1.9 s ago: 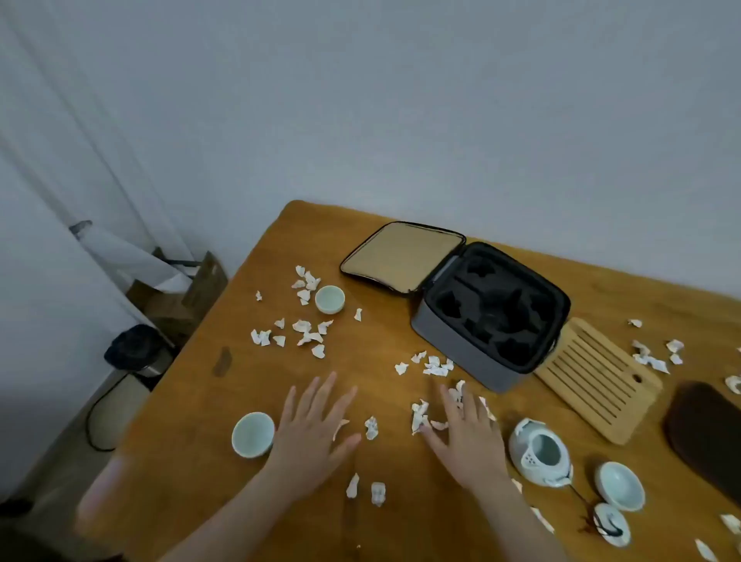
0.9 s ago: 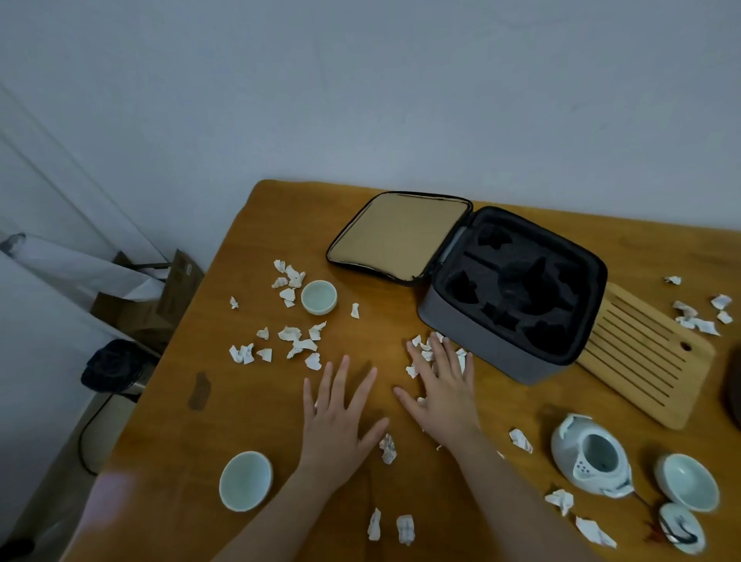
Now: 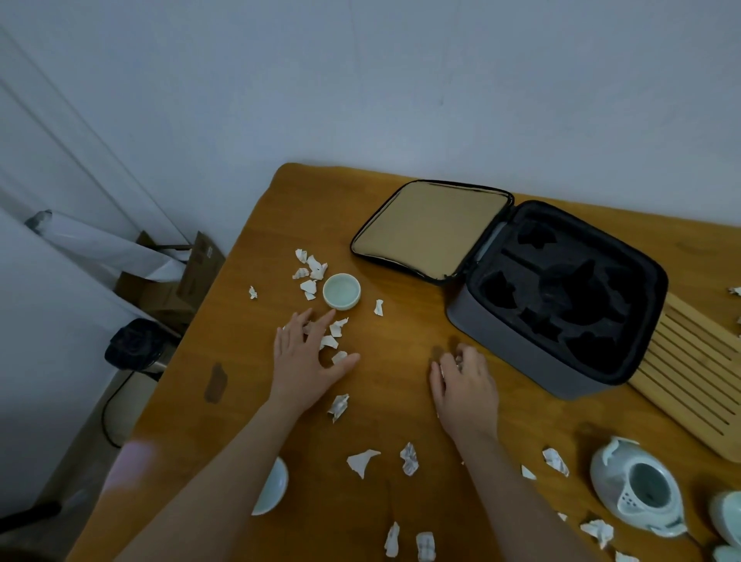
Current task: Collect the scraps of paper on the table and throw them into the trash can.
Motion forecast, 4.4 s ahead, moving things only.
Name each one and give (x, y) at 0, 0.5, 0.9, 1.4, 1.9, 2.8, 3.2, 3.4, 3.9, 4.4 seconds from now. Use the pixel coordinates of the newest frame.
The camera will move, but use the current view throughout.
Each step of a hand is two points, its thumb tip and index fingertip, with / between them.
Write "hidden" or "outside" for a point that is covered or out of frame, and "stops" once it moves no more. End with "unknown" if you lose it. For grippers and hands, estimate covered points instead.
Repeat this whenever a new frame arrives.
bunch of white paper scraps: (324, 341) (338, 357) (345, 350) (356, 345) (405, 367) outside outside outside outside outside
bunch of white paper scraps: (456, 359) (441, 367) (437, 369) (463, 379) (496, 392) outside outside outside outside outside
left hand: (358, 352)/(331, 310) (364, 356)/(352, 319) (358, 344)/(349, 339) (368, 333)/(353, 345) (417, 354)/(409, 382) outside outside outside outside outside
right hand: (440, 369)/(447, 372) (432, 365)/(445, 362) (420, 374)/(438, 364) (419, 373)/(434, 398) (499, 381)/(509, 419) outside outside outside outside outside

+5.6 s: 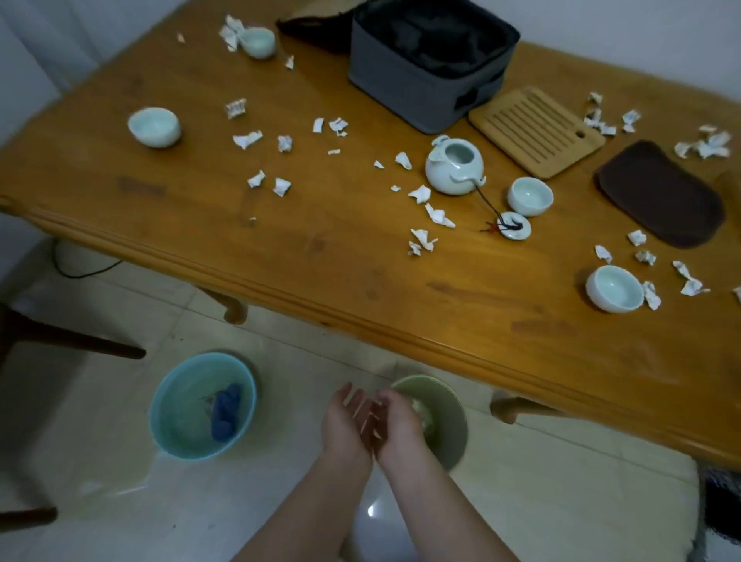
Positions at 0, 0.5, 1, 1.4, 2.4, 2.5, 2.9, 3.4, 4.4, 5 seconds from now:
crumpled paper scrap: (284, 143) (284, 143) (284, 143) (284, 143) (288, 130) (287, 130) (283, 108) stops
left hand: (352, 389)/(359, 383) (228, 317)/(244, 307) (229, 167)/(246, 163) (289, 163)/(268, 105) (239, 80)/(237, 48) (235, 64)/(225, 35) (224, 41)/(207, 11) (243, 47)/(252, 36) (191, 16)/(178, 37) (210, 61)/(193, 63)
right hand: (373, 392)/(365, 397) (261, 318)/(246, 313) (311, 167)/(298, 160) (315, 155)/(337, 130) (275, 125)/(314, 111) (276, 123)/(311, 111) (280, 115)/(314, 110) (281, 115)/(315, 112) stops

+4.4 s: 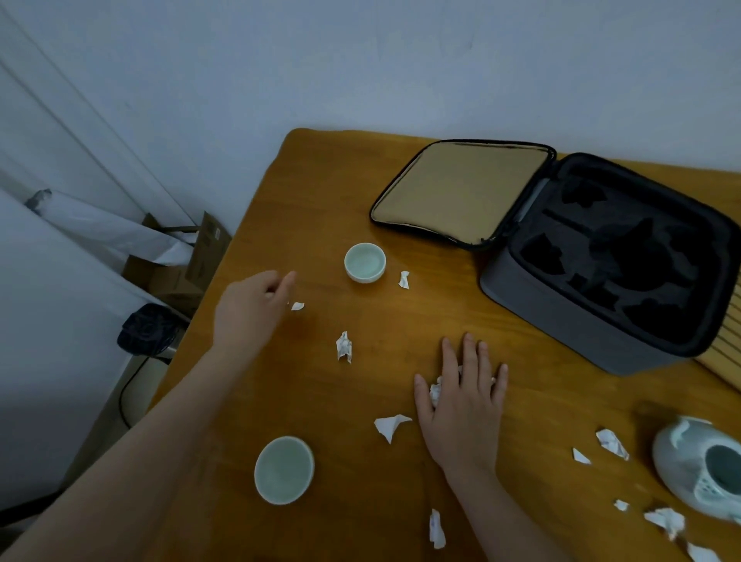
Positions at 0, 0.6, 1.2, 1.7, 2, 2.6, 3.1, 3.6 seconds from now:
bunch of white paper scraps: hidden hidden (274, 311) hidden hidden hidden hidden (340, 339)
crumpled paper scrap: (344, 346) (344, 346) (344, 346) (344, 346) (344, 346) (344, 346) (343, 341) (336, 331)
left hand: (290, 272)/(278, 302) (308, 298)/(287, 301) (287, 291)/(283, 296) (298, 300)/(287, 304) (322, 312)/(319, 318) (315, 334)/(335, 327) (368, 337)/(334, 336) (343, 329)/(340, 349)

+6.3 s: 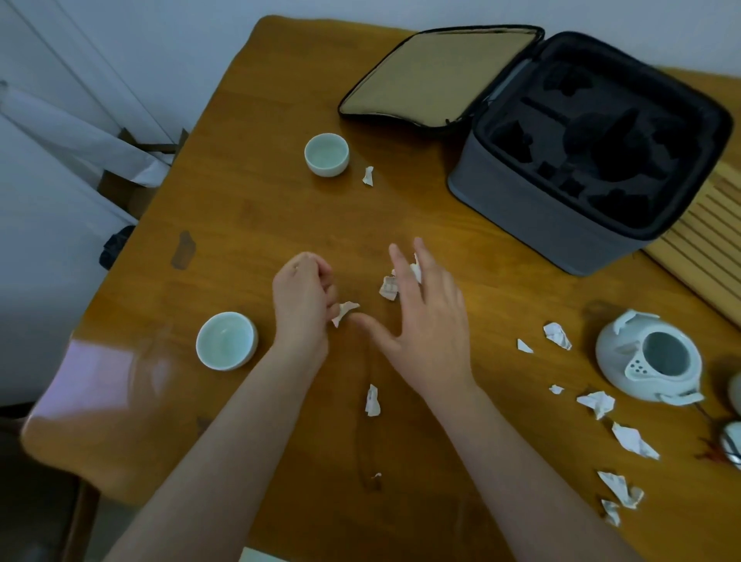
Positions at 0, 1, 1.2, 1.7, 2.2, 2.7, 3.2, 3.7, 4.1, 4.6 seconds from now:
bunch of white paper scraps: hidden (332, 307) (313, 283) (354, 278) (363, 269) (334, 258) (311, 262) (312, 277) (321, 318) (329, 320)
triangular paper scrap: (344, 312) (332, 309) (333, 295) hidden hidden hidden hidden hidden hidden hidden
left hand: (314, 274)/(329, 275) (340, 293)/(332, 308) (329, 263)/(335, 280) (374, 260)/(397, 251) (372, 244)/(405, 254) (336, 249)/(354, 241) (315, 248)/(327, 239) (325, 263)/(344, 262) (331, 307)/(321, 289) (344, 304)/(344, 284)
right hand: (354, 307)/(397, 245) (404, 291)/(392, 280) (408, 273)/(397, 258) (370, 265)/(358, 240) (375, 260)/(368, 239) (373, 207)/(390, 166) (383, 189)/(371, 185) (386, 313)/(381, 270) (382, 326)/(374, 320) (394, 332)/(388, 328)

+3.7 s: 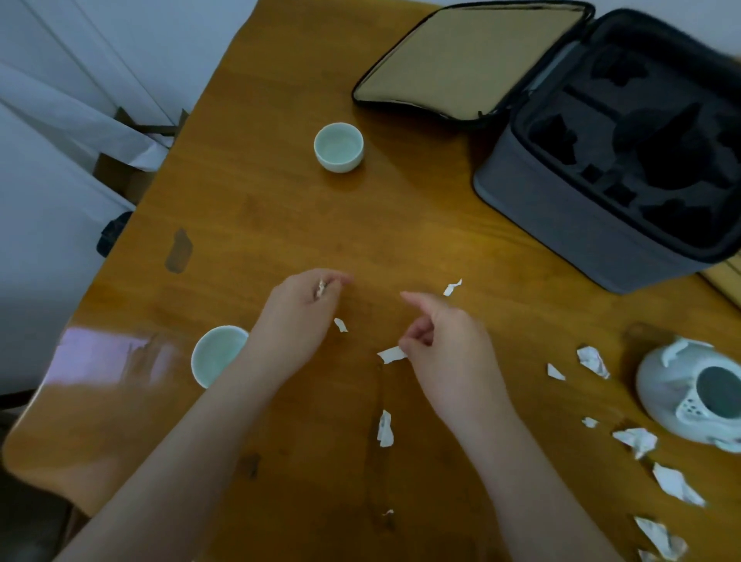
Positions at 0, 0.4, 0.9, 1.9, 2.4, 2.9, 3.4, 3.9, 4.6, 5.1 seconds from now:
bunch of white paper scraps: (321, 289) (330, 333) (338, 336) (376, 330) (370, 314) (363, 282) (395, 282) (375, 264) (346, 280) (324, 318)
flat paper strip: (393, 355) (384, 355) (398, 349) (380, 332) hidden hidden hidden hidden hidden hidden
thin curled paper scrap: (452, 287) (452, 287) (452, 287) (452, 287) (452, 287) (452, 287) (447, 289) (448, 290) (451, 307) (451, 307)
left hand: (336, 273)/(356, 271) (341, 321)/(330, 300) (355, 319)/(356, 295) (395, 312)/(390, 323) (371, 292)/(381, 305) (384, 264)/(400, 284) (420, 258)/(398, 300) (399, 243)/(390, 280) (368, 252)/(364, 297) (345, 289)/(332, 338)
right hand: (403, 331)/(397, 281) (397, 343)/(388, 335) (410, 351)/(403, 346) (376, 334)/(376, 332) (400, 341)/(380, 335) (458, 321)/(460, 318) (451, 293)/(450, 292) (453, 289)/(460, 283) (408, 358)/(407, 341) (387, 418)/(389, 418)

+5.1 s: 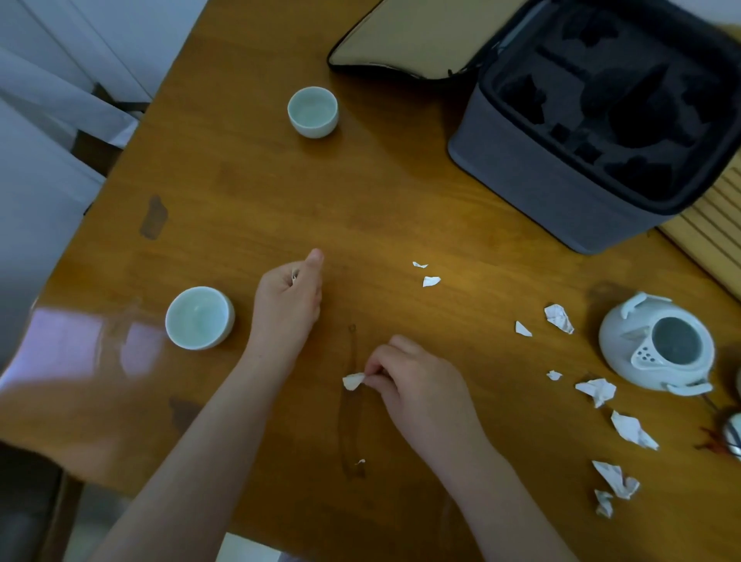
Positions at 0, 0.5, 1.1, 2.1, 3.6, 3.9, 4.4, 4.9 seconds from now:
bunch of white paper scraps: (295, 276) (310, 282) (327, 289) hidden (435, 267) (481, 305) (480, 303) (514, 342)
oblong paper scrap: (354, 380) (360, 334) hidden hidden hidden hidden hidden hidden
tiny triangular paper scrap: (522, 329) (522, 329) (522, 329) (522, 329) (522, 329) (527, 324) (526, 313) hidden
left hand: (317, 249)/(302, 294) (356, 266)/(338, 323) (348, 260)/(349, 311) (422, 265)/(408, 263) (462, 242)/(462, 288) (506, 279)/(498, 322) (501, 281)/(509, 323) (522, 303)/(542, 349)
right hand: (360, 374)/(362, 375) (376, 338)/(369, 344) (400, 352)/(396, 338) (450, 284)/(443, 286) (552, 322)/(561, 301) (520, 325)/(557, 307) (531, 314)/(526, 310) (530, 350)/(521, 341)

